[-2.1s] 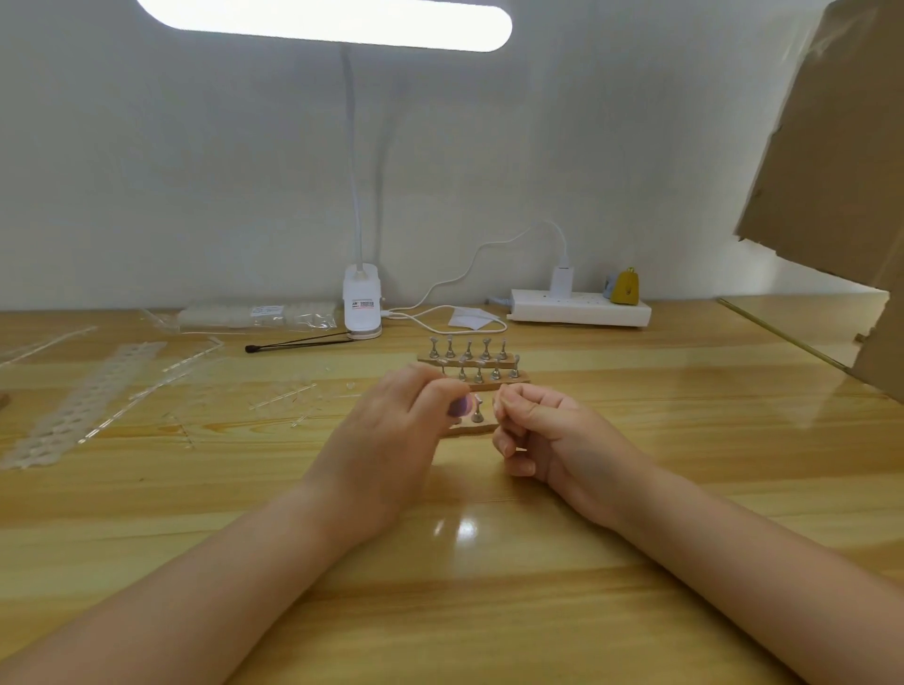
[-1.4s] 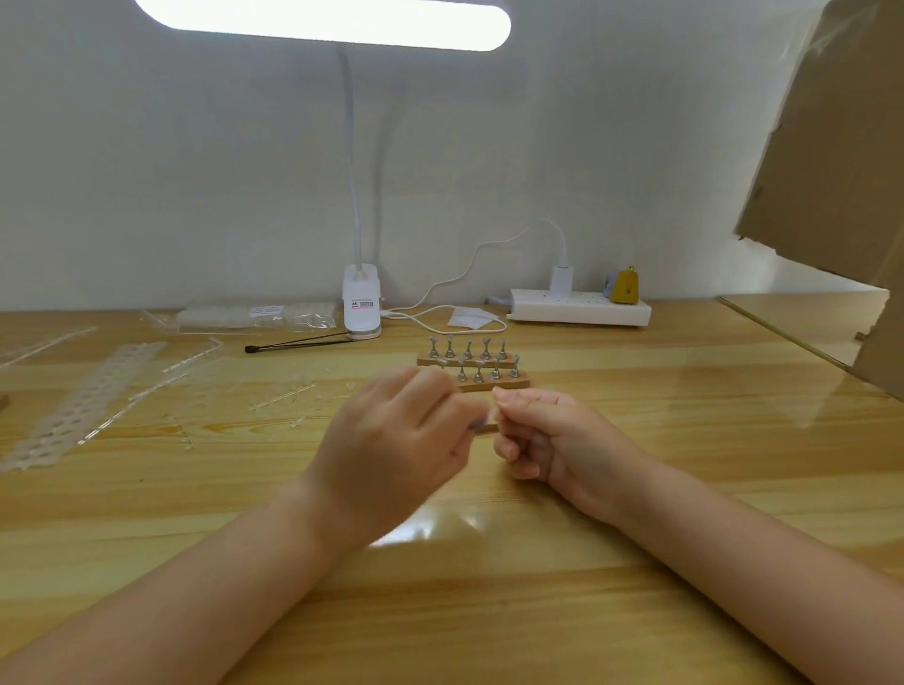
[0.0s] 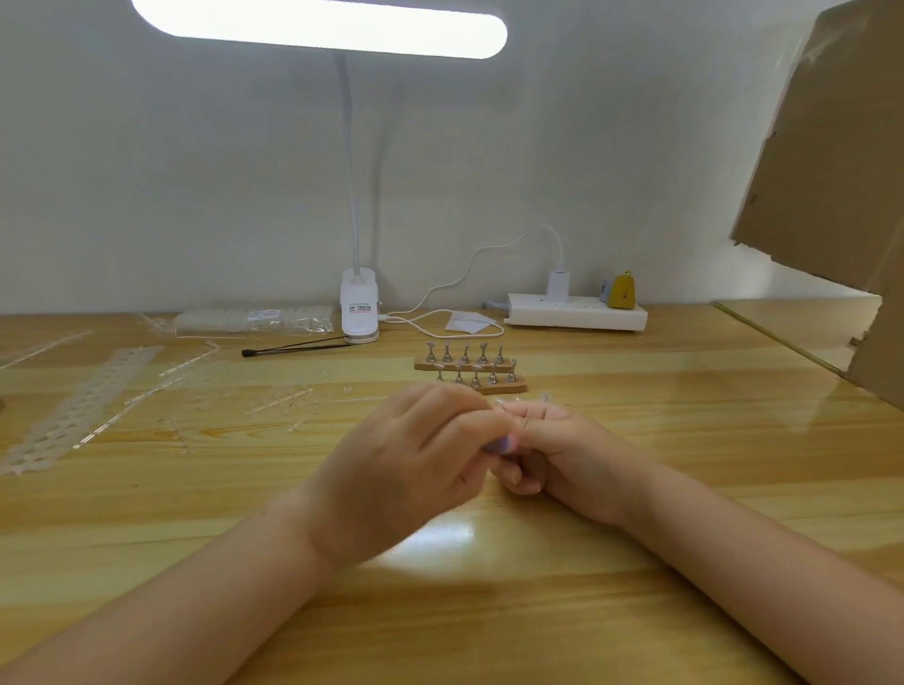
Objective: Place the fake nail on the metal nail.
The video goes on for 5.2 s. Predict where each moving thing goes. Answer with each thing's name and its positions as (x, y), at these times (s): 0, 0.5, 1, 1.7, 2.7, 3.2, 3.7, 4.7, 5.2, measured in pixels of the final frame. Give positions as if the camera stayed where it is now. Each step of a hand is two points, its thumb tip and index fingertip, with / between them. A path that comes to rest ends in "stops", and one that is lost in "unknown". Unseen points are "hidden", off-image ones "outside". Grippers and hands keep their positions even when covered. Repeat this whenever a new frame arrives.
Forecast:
purple and pink nail buffer: (500, 443) (490, 432) (518, 452) (491, 433) (482, 424) (479, 424) (492, 426) (452, 409) (526, 455)
left hand: (486, 429)/(506, 413) (479, 420)/(491, 413) (496, 438)/(515, 425) (484, 421)/(497, 407) (471, 416)/(481, 407) (480, 426)/(483, 400) (491, 432)/(492, 405) (448, 409)/(453, 399) (506, 440)/(523, 422)
right hand: (482, 424)/(495, 449) (490, 412)/(504, 441) (483, 416)/(505, 440) (477, 406)/(491, 435) (478, 408)/(499, 435) (486, 399)/(488, 427) (486, 397)/(489, 427) (484, 396)/(498, 431) (473, 419)/(480, 441)

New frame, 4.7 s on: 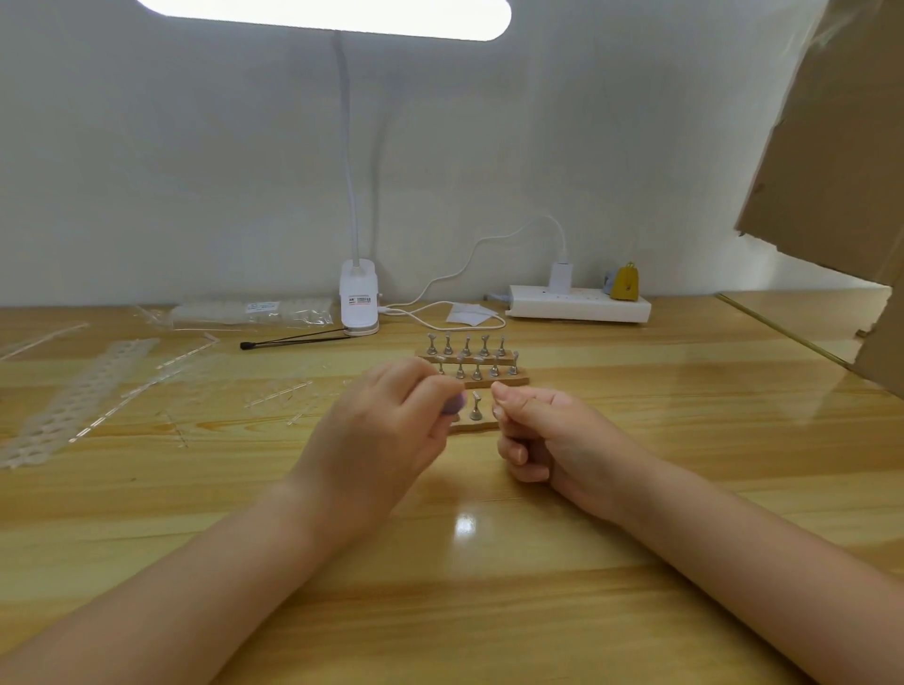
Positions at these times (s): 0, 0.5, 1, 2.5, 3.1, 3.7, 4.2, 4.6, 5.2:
purple and pink nail buffer: (453, 403) (530, 449) (477, 419) (452, 408) (455, 404) (465, 409) (500, 425) (506, 436) (505, 422)
clear fake nail: (493, 393) (493, 393) (494, 392) (510, 379) (476, 401) (491, 405) hidden hidden hidden
left hand: (449, 402)/(454, 392) (509, 433)/(526, 416) (469, 418)/(473, 411) (452, 414)/(458, 396) (459, 409)/(461, 385) (467, 416)/(469, 393) (491, 420)/(501, 402) (495, 424)/(503, 416) (493, 422)/(506, 402)
right hand: (486, 389)/(500, 424) (475, 412)/(482, 435) (486, 391)/(497, 425) (502, 373)/(491, 406) (478, 413)/(474, 408) (490, 393)/(485, 420) (492, 383)/(495, 428) stops

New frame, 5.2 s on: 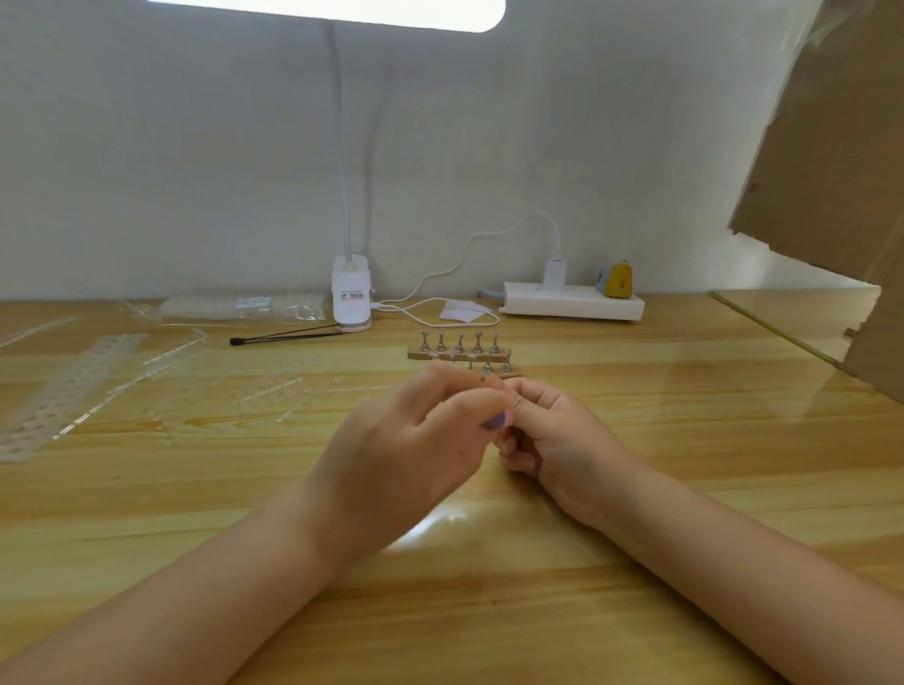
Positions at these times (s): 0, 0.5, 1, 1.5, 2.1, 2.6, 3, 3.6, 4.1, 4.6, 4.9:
purple and pink nail buffer: (497, 419) (469, 410) (482, 402) (485, 404) (479, 399) (474, 405) (476, 399) (486, 418) (467, 392) (448, 396) (453, 420)
left hand: (485, 419)/(498, 400) (470, 413)/(476, 388) (481, 409)/(484, 378) (490, 414)/(491, 382) (480, 405)/(479, 379) (471, 414)/(481, 384) (480, 411)/(481, 380) (486, 417)/(481, 396) (460, 400)/(460, 377) (459, 402)/(454, 393) (500, 427)/(496, 386)
right hand: (486, 384)/(486, 418) (491, 378)/(493, 413) (496, 385)/(504, 408) (501, 382)/(506, 413) (497, 383)/(502, 416) (500, 381)/(500, 412) (498, 381)/(503, 409) (499, 383)/(510, 411) (500, 380)/(506, 406) (497, 381)/(505, 409) (479, 402)/(496, 433)

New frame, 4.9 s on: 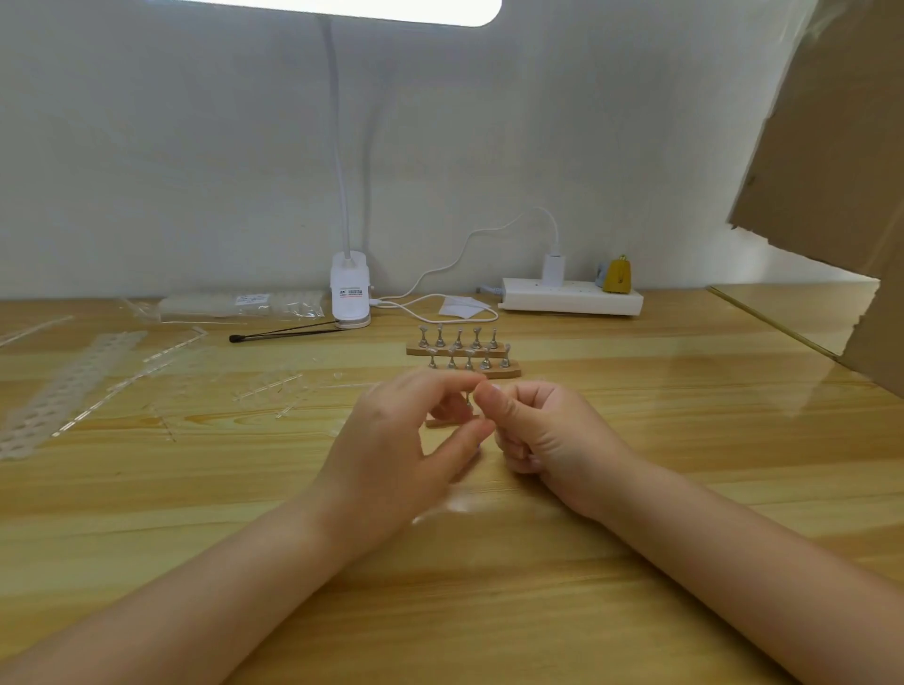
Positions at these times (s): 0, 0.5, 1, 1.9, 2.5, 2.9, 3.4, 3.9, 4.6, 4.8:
purple and pink nail buffer: (452, 414) (462, 460) (459, 451) stops
small metal nail stand: (467, 401) (467, 401) (467, 401) (484, 410) (467, 401) (464, 403) (463, 409) stops
left hand: (497, 421)/(493, 380) (497, 432)/(487, 413) (441, 401)/(425, 401) (454, 411)/(439, 410) (478, 404)/(465, 382) (475, 407)/(465, 388) (471, 413)/(465, 394) (468, 409)/(466, 412) (451, 411)/(456, 414) (460, 404)/(462, 401)
right hand: (477, 396)/(494, 427) (476, 391)/(489, 431) (482, 400)/(484, 422) (483, 411)/(481, 419) (463, 414)/(460, 410) (464, 417)/(456, 407) (471, 422)/(464, 417) stops

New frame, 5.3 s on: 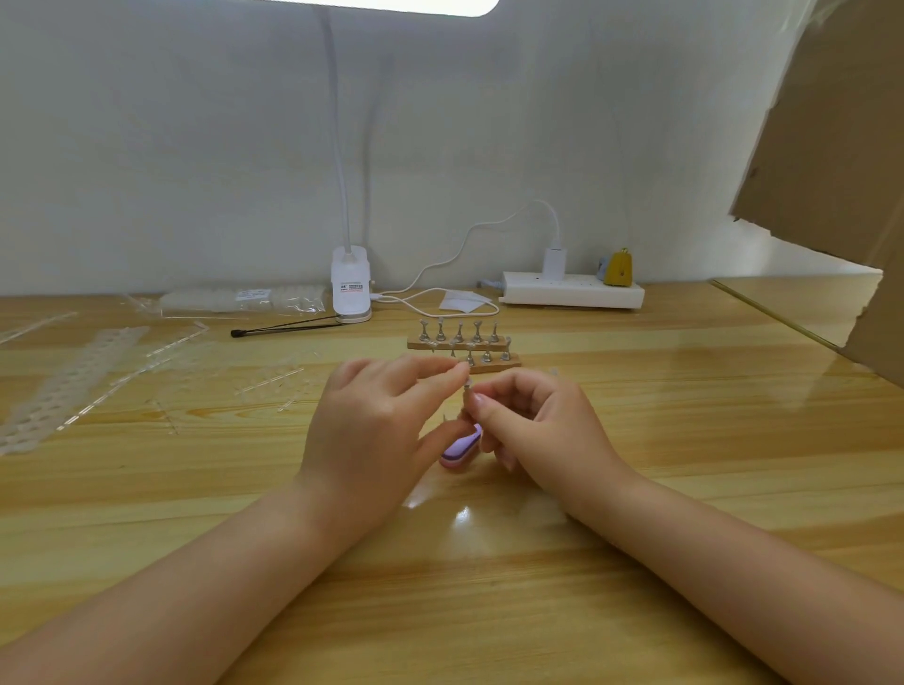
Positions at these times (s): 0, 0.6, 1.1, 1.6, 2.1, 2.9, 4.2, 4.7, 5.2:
clear fake nail: (468, 381) hidden hidden (489, 381) (485, 389) (486, 387) (486, 387) (486, 387) hidden
clear plastic strip of fake nails: hidden hidden hidden hidden hidden (399, 368) (434, 356) (438, 353) (442, 354)
small metal nail stand: (468, 391) (463, 402) (477, 394) (487, 389) (483, 395) stops
left hand: (469, 411)/(459, 372) (466, 404)/(453, 392) (469, 404)/(456, 396) (432, 387)/(429, 391) (383, 389)/(345, 385) (399, 364)/(377, 331) (467, 400)/(452, 385) (446, 399)/(442, 380) (456, 391)/(461, 400)
right hand: (466, 397)/(463, 402) (459, 413)/(457, 424) (455, 418)/(458, 427) (482, 390)/(486, 409) (481, 396)/(482, 399) (493, 406)/(498, 414) (467, 391)/(481, 417) (453, 410)/(442, 416) (471, 395)/(471, 405)

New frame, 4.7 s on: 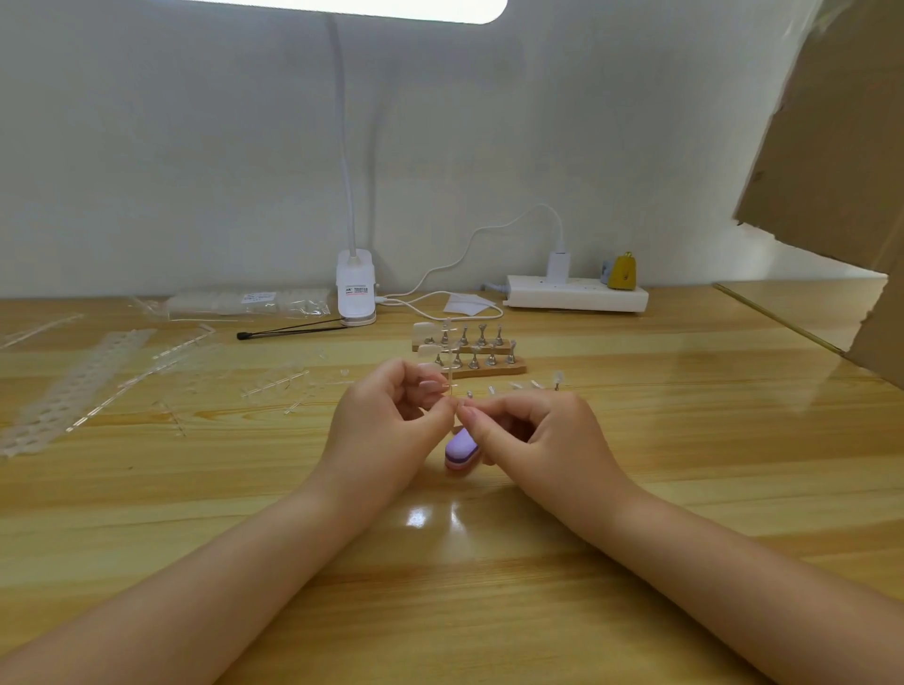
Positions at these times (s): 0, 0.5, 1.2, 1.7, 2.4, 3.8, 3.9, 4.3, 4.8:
purple and pink nail buffer: (463, 445) (463, 445) (463, 445) (463, 445) (486, 415) (463, 393) (458, 390) (464, 388) (457, 397)
clear fake nail: hidden (475, 398) (487, 392) (489, 392) hidden (485, 383) (484, 384) (485, 382) (492, 393)
clear plastic strip of fake nails: (445, 356) (448, 357) (408, 355) hidden hidden hidden hidden hidden hidden
left hand: (452, 402)/(448, 383) (462, 394)/(467, 403) (408, 391)/(402, 412) (474, 412)/(449, 396) (476, 412)/(480, 399) (469, 399)/(473, 373) (461, 396)/(465, 368) (464, 395)/(469, 367) (447, 391)/(460, 385)
right hand: (459, 413)/(448, 419) (477, 398)/(477, 408) (489, 398)/(480, 401) (486, 399)/(491, 405) (483, 409)/(486, 413) (491, 391)/(491, 392) (489, 391)/(489, 392) (489, 391)/(486, 393) (491, 402)/(493, 410)

